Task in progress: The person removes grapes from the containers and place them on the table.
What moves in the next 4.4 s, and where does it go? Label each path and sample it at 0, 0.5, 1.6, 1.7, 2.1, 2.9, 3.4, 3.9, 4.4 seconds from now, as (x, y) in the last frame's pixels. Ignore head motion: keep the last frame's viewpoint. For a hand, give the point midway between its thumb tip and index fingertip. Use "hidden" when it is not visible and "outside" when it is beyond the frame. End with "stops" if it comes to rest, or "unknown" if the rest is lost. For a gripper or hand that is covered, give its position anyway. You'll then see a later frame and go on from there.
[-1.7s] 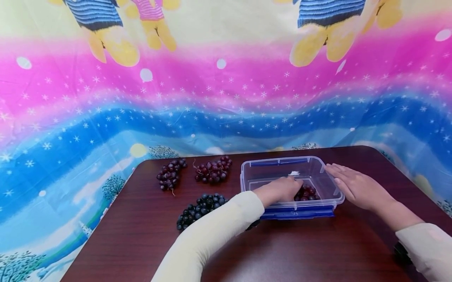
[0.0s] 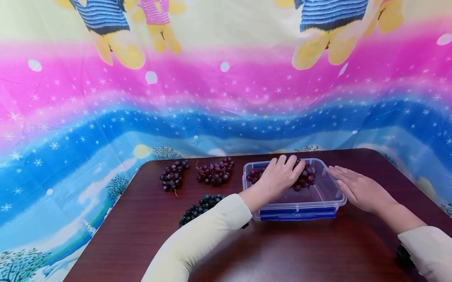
large bunch of red grapes: (283, 176) (284, 173) (274, 163) (271, 162) (260, 160) (234, 154) (217, 155) (203, 159) (187, 164)
left hand: (299, 169) (302, 162) (292, 152) (290, 151) (277, 149) (249, 144) (230, 145) (215, 149) (198, 153)

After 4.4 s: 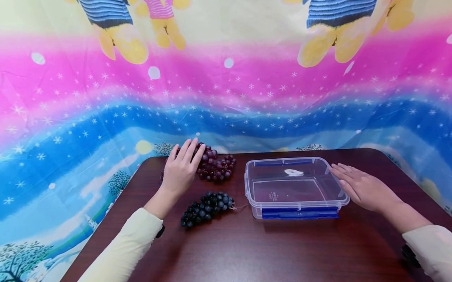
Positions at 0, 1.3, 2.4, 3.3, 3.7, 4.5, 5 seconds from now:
large bunch of red grapes: (189, 161) (156, 183) (151, 194) (154, 200) stops
left hand: (201, 150) (167, 172) (162, 185) (162, 191) (161, 194) (157, 198) (157, 198)

